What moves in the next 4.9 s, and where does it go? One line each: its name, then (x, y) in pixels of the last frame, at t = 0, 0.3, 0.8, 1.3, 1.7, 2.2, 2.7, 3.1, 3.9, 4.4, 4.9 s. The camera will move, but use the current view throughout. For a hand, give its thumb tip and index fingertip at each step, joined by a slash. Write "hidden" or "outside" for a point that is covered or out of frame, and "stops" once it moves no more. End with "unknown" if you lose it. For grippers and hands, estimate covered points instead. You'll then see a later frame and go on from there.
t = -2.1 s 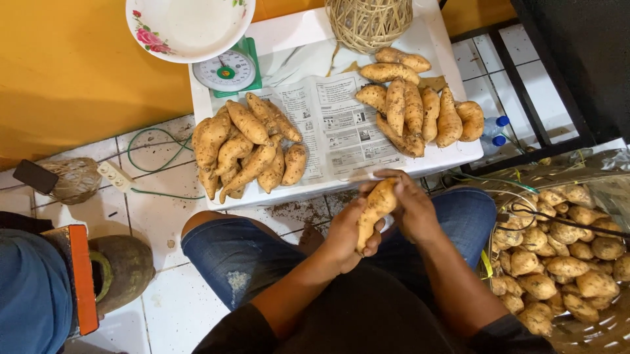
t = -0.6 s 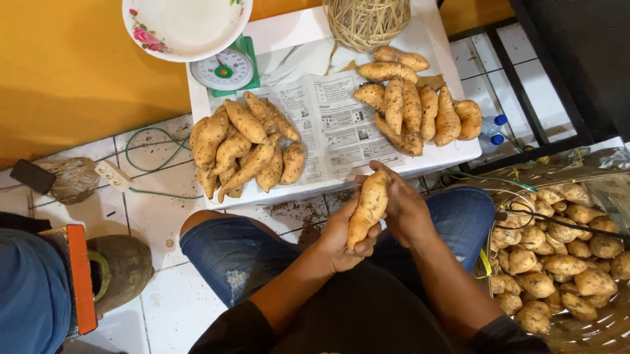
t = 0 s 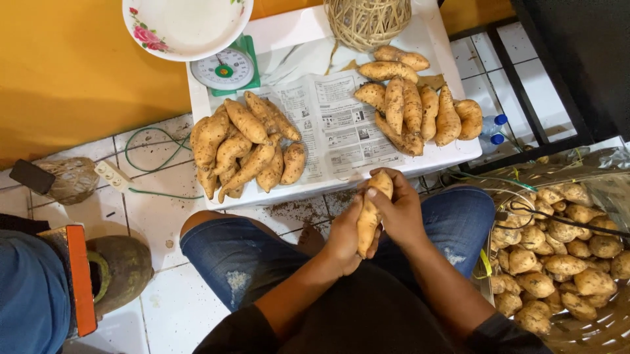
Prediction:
tapered sweet potato: (372, 210) (373, 208) (373, 194) (373, 212) (374, 202) (379, 213) (374, 212) (376, 218) (370, 223) (378, 227) (364, 208)
left hand: (354, 194)/(376, 214) (366, 206)/(369, 213) (371, 207)/(364, 193) (363, 189)/(382, 210) (365, 194)/(377, 213) (383, 241)/(386, 197) (395, 240)/(378, 226) (387, 255)/(380, 251) (387, 244)/(380, 242) (393, 263)/(389, 250) (373, 237)/(364, 233)
right hand: (367, 193)/(371, 174) (383, 175)/(376, 175) (385, 182)/(381, 165) (398, 185)/(390, 182) (375, 190)/(375, 170) (398, 169)/(384, 188) (360, 203)/(366, 197) (366, 205)/(373, 197) (366, 188)/(365, 196) (379, 199)/(372, 186) (355, 191)/(358, 187)

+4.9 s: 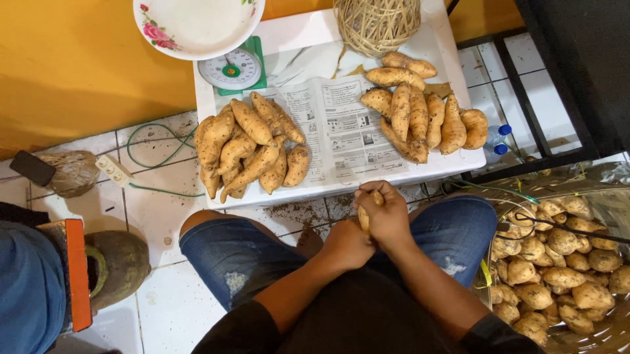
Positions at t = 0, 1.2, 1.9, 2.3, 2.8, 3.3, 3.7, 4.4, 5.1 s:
tapered sweet potato: (367, 212) (392, 223) (392, 237) (375, 219) (361, 215) (382, 187) (328, 145) (296, 120) (302, 119)
left hand: (375, 242)/(367, 237) (386, 253)/(390, 248) (395, 276)/(391, 272) (385, 245)/(380, 241) (361, 229)/(366, 238) (329, 250)/(319, 256) (329, 249)/(324, 248) stops
right hand: (359, 195)/(362, 191) (402, 201)/(396, 188) (395, 215)/(387, 203) (369, 198)/(369, 189) (371, 213)/(360, 196) (370, 185)/(379, 162) (324, 158)/(334, 136) (304, 127)/(310, 116) (379, 115)/(399, 93)

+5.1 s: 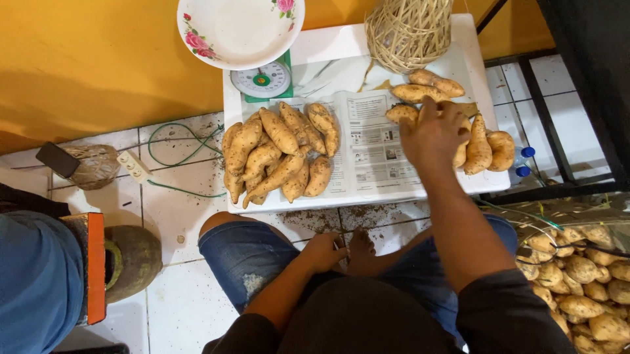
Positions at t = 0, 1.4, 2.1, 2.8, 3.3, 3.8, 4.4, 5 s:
slender sweet potato: (429, 114) (380, 234) (375, 225) (391, 221) (391, 230) (392, 239) (407, 211) (396, 222)
left hand: (346, 250)/(340, 250) (383, 204)/(381, 214) (364, 192)/(369, 213) (371, 176)/(383, 208) (430, 244)/(409, 257) (407, 197)/(385, 227) (393, 204)/(396, 208) (390, 204)/(406, 209)
right hand: (404, 123)/(426, 101) (390, 213)/(374, 238) (371, 240)/(377, 226) (379, 229)/(388, 208) (380, 273)/(403, 270) (371, 263)/(375, 247) (380, 234)/(392, 234) (406, 213)/(404, 170)

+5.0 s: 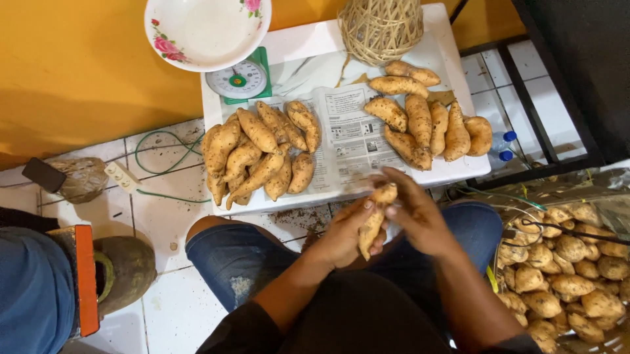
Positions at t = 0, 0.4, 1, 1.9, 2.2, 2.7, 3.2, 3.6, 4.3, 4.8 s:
slender sweet potato: (374, 218) (380, 228) (381, 221) (399, 218) (395, 216) (395, 218) (390, 210) (390, 207) (387, 207) (380, 210)
left hand: (369, 201)/(386, 205) (378, 197)/(387, 227) (367, 205)/(387, 225) (389, 221)/(392, 240) (379, 222)/(400, 226) (378, 218)/(389, 228) (373, 208)/(384, 229) (391, 224)/(386, 199) (389, 222)/(384, 194) (384, 219)/(384, 238)
right hand: (384, 209)/(380, 167) (395, 185)/(385, 195) (389, 190)/(381, 188) (425, 169)/(408, 200) (419, 179)/(390, 181) (420, 177)/(404, 193) (396, 204)/(393, 177) (424, 171)/(401, 188) (411, 169)/(386, 193) (386, 183)/(375, 193)

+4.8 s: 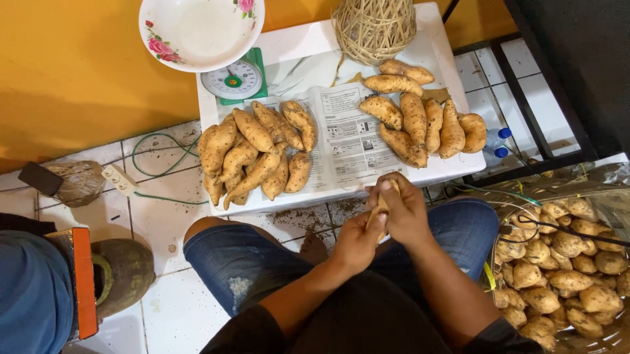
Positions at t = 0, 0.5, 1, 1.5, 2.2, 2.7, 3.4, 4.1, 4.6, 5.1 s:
slender sweet potato: (380, 208) (377, 215) (374, 213) (377, 208) (354, 138) (295, 116) (294, 117) (307, 121) stops
plump sweet potato: (413, 117) (413, 117) (413, 117) (413, 117) (413, 117) (413, 117) (413, 117) (415, 111) (391, 174) (385, 220)
left hand: (383, 217)/(384, 236) (367, 210)/(377, 242) (364, 203)/(376, 230) (364, 208)/(378, 206) (369, 198)/(355, 199) (372, 197)/(349, 202) (366, 192)/(351, 198) (369, 202)/(352, 204) (377, 189)/(382, 183) (381, 223)/(393, 218)
right hand: (386, 181)/(375, 191) (392, 187)/(374, 183) (380, 210)/(369, 187) (379, 197)/(383, 182) (353, 141)/(360, 140) (296, 127)/(310, 120) (303, 127)/(308, 113) (400, 113)/(428, 108) (387, 178)/(402, 157) (400, 206)/(385, 174)

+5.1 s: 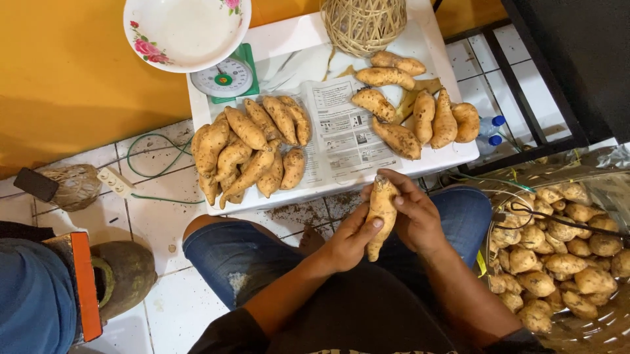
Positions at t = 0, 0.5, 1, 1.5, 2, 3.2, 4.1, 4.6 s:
plump sweet potato: (381, 215) (380, 230) (376, 227) (375, 229) (389, 232) (378, 225) (377, 216) (378, 217)
left hand: (377, 218)/(390, 213) (376, 224)/(385, 231) (373, 229)/(382, 229) (368, 213)/(385, 241) (373, 217)/(392, 240) (362, 203)/(388, 229) (360, 206)/(380, 223) (361, 206)/(382, 223)
right hand: (396, 201)/(380, 169) (396, 178)/(388, 199) (394, 201)/(381, 191) (413, 196)/(375, 184) (413, 171)/(401, 200) (397, 174)/(382, 196) (378, 218)/(383, 181) (404, 189)/(371, 178)

